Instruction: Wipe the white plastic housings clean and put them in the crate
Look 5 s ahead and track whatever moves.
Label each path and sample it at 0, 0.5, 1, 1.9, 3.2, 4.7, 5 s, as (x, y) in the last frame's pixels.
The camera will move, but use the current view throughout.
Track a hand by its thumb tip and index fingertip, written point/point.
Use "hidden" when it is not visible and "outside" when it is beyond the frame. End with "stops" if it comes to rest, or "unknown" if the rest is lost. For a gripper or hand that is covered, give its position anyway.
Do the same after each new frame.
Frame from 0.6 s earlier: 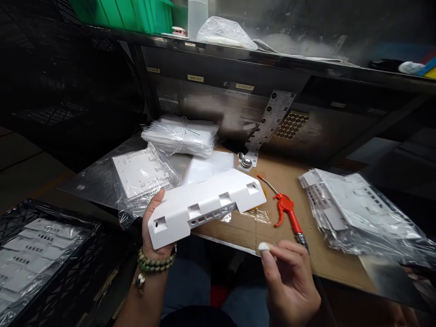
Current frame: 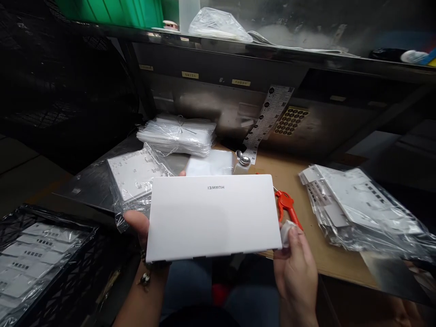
white plastic housing: (213, 216) (214, 217) (227, 215) (242, 214) (220, 200) hidden (207, 225)
small white wipe: (287, 233) (276, 220) (288, 219) (301, 216) (203, 238) (266, 189) (270, 191)
left hand: (127, 207)/(176, 175) (149, 207)/(181, 188) (201, 195)/(201, 188) (208, 218)/(222, 216) (209, 195)/(195, 178) unknown
right hand: (292, 226)/(283, 222) (280, 217)/(272, 210) (298, 217)/(286, 212) (315, 211)/(300, 218) (207, 244)/(198, 238) (283, 191)/(278, 187) (285, 194)/(281, 190)

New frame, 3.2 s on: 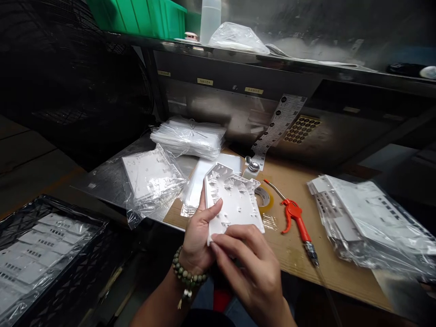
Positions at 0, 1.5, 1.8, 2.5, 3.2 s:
white plastic housing: (232, 204) hidden (216, 229) (240, 241) (227, 224)
small white wipe: (211, 241) (281, 196) (283, 198) (248, 197) hidden
right hand: (221, 247)/(214, 240) (297, 201)/(292, 195) (298, 203)/(294, 199) (262, 201)/(258, 193) (265, 193)/(264, 196)

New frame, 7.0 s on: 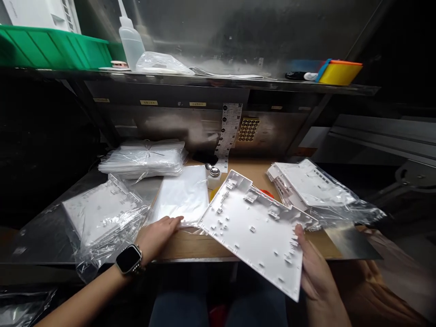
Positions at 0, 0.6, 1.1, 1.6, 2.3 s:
white plastic housing: (258, 232) (271, 236) (263, 242) (241, 247) (211, 248)
left hand: (182, 229)/(184, 221) (178, 217)/(175, 212) (177, 217)/(174, 217) (184, 209)/(178, 206) (189, 207)/(195, 196)
right hand: (293, 224)/(278, 221) (301, 232)/(289, 228) (290, 236)/(282, 232) (272, 237)/(260, 233) (246, 227)/(235, 226)

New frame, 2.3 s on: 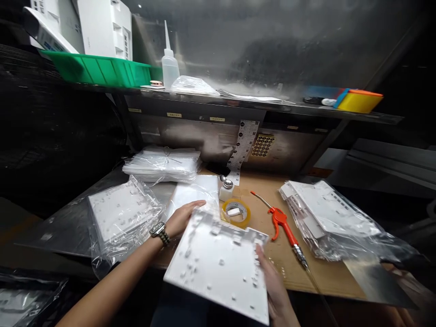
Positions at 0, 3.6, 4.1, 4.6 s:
white plastic housing: (219, 263) (320, 207) stops
white plastic housing: hidden (287, 225) (201, 250) (217, 253)
left hand: (201, 216)/(207, 206) (236, 221)/(224, 182) unknown
right hand: (258, 246)/(245, 243) (381, 263)/(371, 241) (266, 267)/(267, 251) (268, 261)/(268, 244)

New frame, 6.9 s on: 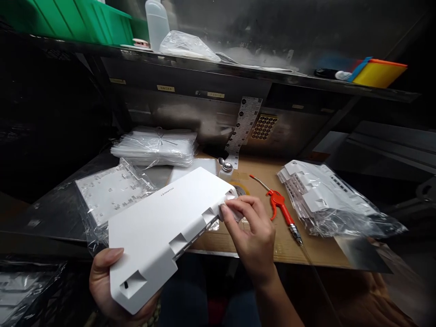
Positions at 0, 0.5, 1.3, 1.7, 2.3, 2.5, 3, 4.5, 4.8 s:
white plastic housing: hidden (172, 234) (175, 229) (178, 225) (177, 221) (178, 221) (185, 221) (195, 231) (209, 226)
small white wipe: (223, 205) (210, 222) (185, 241) (187, 245) (170, 254) (155, 275) (262, 241) (281, 205) (267, 211)
right hand: (227, 210)/(225, 204) (220, 224)/(217, 219) (198, 244)/(191, 241) (198, 245)/(193, 241) (183, 255)/(176, 254) (169, 275)/(160, 275) (270, 244)/(268, 237) (284, 202)/(276, 197) (277, 206)/(263, 203)

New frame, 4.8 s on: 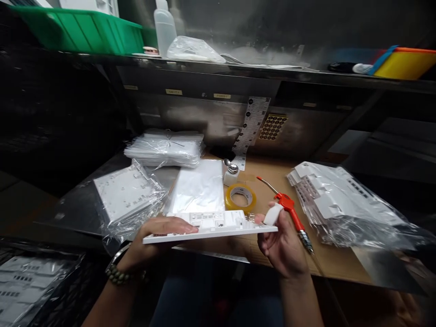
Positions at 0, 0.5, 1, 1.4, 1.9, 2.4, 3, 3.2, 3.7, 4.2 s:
white plastic housing: (211, 228) (239, 221) (208, 213) (202, 213) (196, 215) (192, 219) (200, 239) (202, 244) (212, 256) (219, 262)
small white wipe: (272, 215) (326, 233) (240, 227) (179, 269) (245, 228) (251, 230) (259, 195) (256, 196) (218, 209) (217, 208)
left hand: (179, 241)/(191, 234) (181, 204)/(183, 190) (189, 207)/(205, 193) (187, 209)/(202, 192) (165, 218)/(183, 197) (159, 222)/(166, 195) unknown
right hand: (283, 211)/(269, 207) (336, 226)/(316, 219) (244, 236)/(241, 219) (192, 270)/(179, 268) (249, 235)/(245, 230) (258, 236)/(253, 232) (266, 201)/(263, 196) (261, 200)/(257, 195) (227, 217)/(222, 212) (226, 215)/(219, 210)

